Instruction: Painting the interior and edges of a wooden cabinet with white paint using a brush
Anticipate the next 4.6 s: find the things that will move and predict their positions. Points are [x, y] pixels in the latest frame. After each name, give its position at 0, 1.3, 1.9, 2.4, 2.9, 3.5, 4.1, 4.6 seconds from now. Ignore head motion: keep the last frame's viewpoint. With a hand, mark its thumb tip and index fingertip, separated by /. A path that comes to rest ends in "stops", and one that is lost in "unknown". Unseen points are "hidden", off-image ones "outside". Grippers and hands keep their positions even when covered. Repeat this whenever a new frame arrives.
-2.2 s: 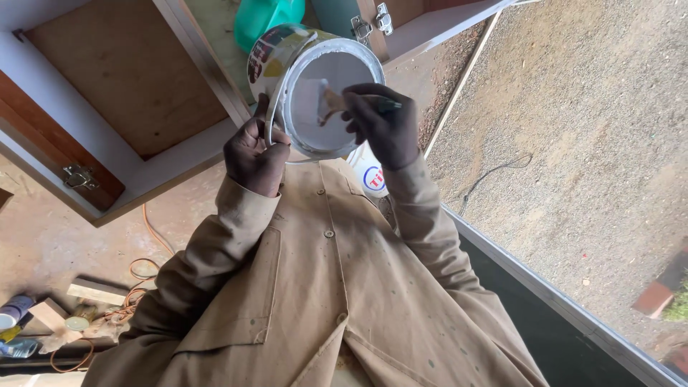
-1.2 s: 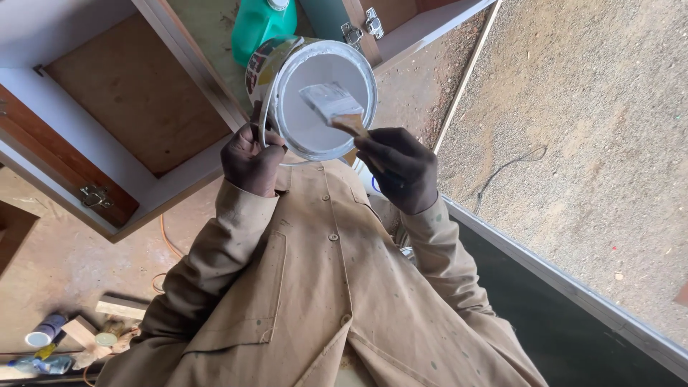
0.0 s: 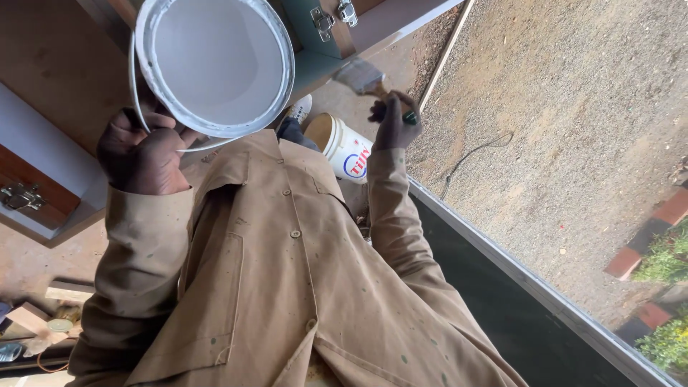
open can of white paint: [215, 61] [230, 63] [228, 70] [225, 75] [228, 84] stops
wooden-handled paintbrush: [378, 89] [407, 61] [400, 65] [403, 67] [424, 56] [413, 60] [404, 64] [406, 59]
left hand: [172, 139]/[165, 129] [183, 143]/[176, 130] [185, 147]/[175, 135] [184, 155]/[173, 144] [183, 159]/[175, 149] stops
right hand: [388, 98]/[390, 92] [417, 68]/[413, 63] [414, 67]/[411, 62] [416, 74]/[417, 67] [432, 61]/[432, 57] [418, 67]/[420, 62] [412, 74]/[411, 68] [416, 67]/[416, 60]

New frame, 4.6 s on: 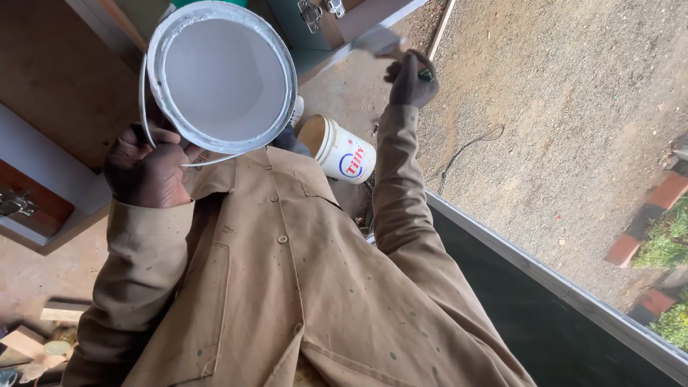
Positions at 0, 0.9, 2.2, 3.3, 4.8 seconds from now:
open can of white paint: [221, 77] [214, 82] [212, 80] [268, 113] [314, 191]
wooden-handled paintbrush: [394, 51] [372, 62] [353, 75] [464, 169] [348, 204]
left hand: [178, 154]/[169, 145] [171, 161]/[162, 149] [166, 155]/[157, 142] [209, 176]/[198, 162] [273, 226]/[278, 219]
right hand: [405, 58]/[404, 50] [382, 69]/[381, 64] [365, 86]/[365, 81] [468, 179]/[467, 174] [368, 212]/[365, 202]

